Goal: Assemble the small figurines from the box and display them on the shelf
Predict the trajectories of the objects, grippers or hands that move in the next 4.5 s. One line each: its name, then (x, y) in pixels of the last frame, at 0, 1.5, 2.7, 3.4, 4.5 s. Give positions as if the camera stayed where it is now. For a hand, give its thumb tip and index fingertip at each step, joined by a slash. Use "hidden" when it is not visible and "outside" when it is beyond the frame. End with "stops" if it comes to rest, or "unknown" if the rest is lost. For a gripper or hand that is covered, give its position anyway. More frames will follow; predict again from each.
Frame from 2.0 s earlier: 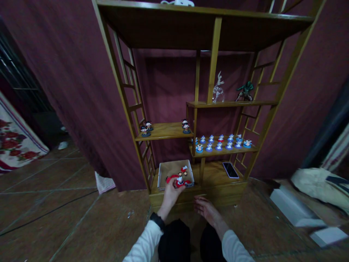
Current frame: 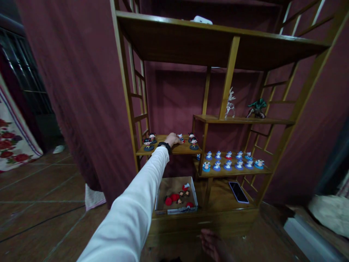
right hand: (208, 236)/(204, 233) (208, 237)/(205, 234) (190, 190)/(186, 186) (183, 187)/(185, 188) (184, 188)/(186, 188)

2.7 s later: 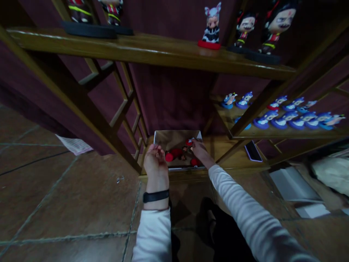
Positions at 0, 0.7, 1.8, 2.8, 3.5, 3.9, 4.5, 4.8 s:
small white-haired figurine in a black and white dress: (191, 141) (186, 141) hidden hidden (182, 147) (182, 147) (178, 143) (177, 143)
round red figurine base: hidden hidden (186, 143) (170, 143) (159, 144) (166, 145) stops
left hand: (159, 150)/(154, 145) (154, 151)/(149, 145) (158, 150)/(154, 145) (171, 145)/(169, 144) (160, 146)/(158, 145) (166, 147)/(163, 146) stops
right hand: (195, 146)/(190, 141) (186, 142)/(187, 143) (186, 143)/(189, 142) (186, 137)/(186, 138) (183, 148)/(183, 147) (191, 150)/(190, 149) (180, 146)/(177, 141) (179, 145)/(176, 140)

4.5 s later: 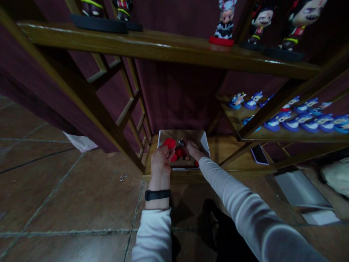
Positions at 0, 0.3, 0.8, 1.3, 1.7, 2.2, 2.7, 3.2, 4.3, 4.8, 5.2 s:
small white-haired figurine in a black and white dress: (182, 143) (180, 144) (199, 157) (208, 155) (206, 158) (205, 159) (203, 161) (201, 155) (204, 157) (206, 154) (211, 161)
round red figurine base: (170, 144) (170, 144) (191, 150) (199, 152) (198, 153) (198, 157) (198, 160) (199, 161) (202, 163) (204, 160) (208, 151)
left hand: (168, 147)/(166, 145) (168, 147)/(166, 144) (191, 151)/(190, 149) (200, 153)/(203, 153) (199, 152)/(200, 156) unknown
right hand: (183, 146)/(181, 142) (182, 146)/(180, 141) (200, 162)/(199, 152) (209, 157)/(203, 151) (208, 158)/(202, 154) (207, 159)/(200, 155) (205, 162)/(197, 155) (205, 159)/(204, 154) (209, 159)/(206, 156) (211, 156)/(208, 153) (215, 158)/(211, 151)

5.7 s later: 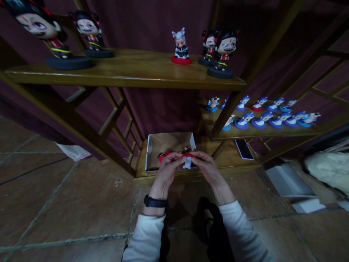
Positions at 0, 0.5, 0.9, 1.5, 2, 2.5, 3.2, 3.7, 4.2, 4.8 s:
small white-haired figurine in a black and white dress: (188, 163) (185, 153) (184, 152) (184, 157) (195, 185) (201, 221) (202, 219) (202, 213) (198, 210) (204, 211)
round red figurine base: (188, 155) (183, 159) (183, 159) (184, 163) (195, 195) (202, 233) (202, 230) (202, 223) (198, 220) (201, 219)
left hand: (187, 158)/(184, 158) (180, 155)/(180, 154) (185, 156)/(182, 154) (187, 162)/(184, 157) (199, 201)/(195, 186) (209, 238)/(200, 214) (211, 235)/(201, 213) (202, 219)/(199, 208) (200, 214)/(198, 208) (206, 224)/(204, 207)
right hand: (192, 159)/(191, 155) (187, 159)/(188, 155) (187, 157)/(187, 154) (187, 162)/(185, 158) (203, 193)/(198, 184) (211, 234)/(206, 218) (212, 235)/(208, 219) (208, 224)/(206, 212) (205, 219)/(203, 210) (208, 218)/(206, 204)

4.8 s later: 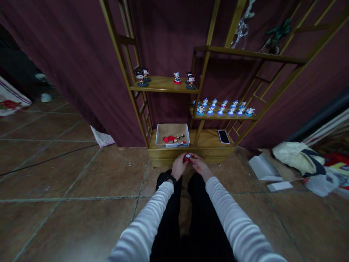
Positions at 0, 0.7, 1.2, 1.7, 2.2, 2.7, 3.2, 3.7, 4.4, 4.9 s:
left hand: (188, 162)/(188, 154) (185, 162)/(189, 153) (187, 159)/(188, 155) (185, 157)/(185, 156) (184, 155)/(184, 156) (185, 157)/(185, 155) (188, 160)/(188, 157) (187, 161)/(188, 157) (187, 161)/(186, 157) (186, 157)/(185, 156)

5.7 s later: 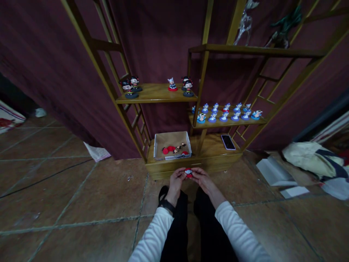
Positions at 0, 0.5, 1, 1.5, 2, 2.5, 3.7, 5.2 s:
small white-haired figurine in a black and white dress: (188, 172) (187, 169) (188, 170) (190, 171) (192, 174) (193, 178) (189, 172) (189, 172)
left hand: (187, 174)/(186, 170) (186, 171)/(186, 169) (188, 173)/(187, 169) (191, 178)/(189, 170) (192, 180)/(190, 171) (190, 183)/(193, 174) (191, 178)/(191, 173) (189, 175)/(188, 172)
right hand: (193, 174)/(193, 171) (191, 171)/(191, 169) (191, 172)/(191, 170) (192, 177)/(192, 172) (191, 180)/(192, 174) (193, 182)/(194, 174) (194, 178)/(193, 172) (195, 174)/(195, 172)

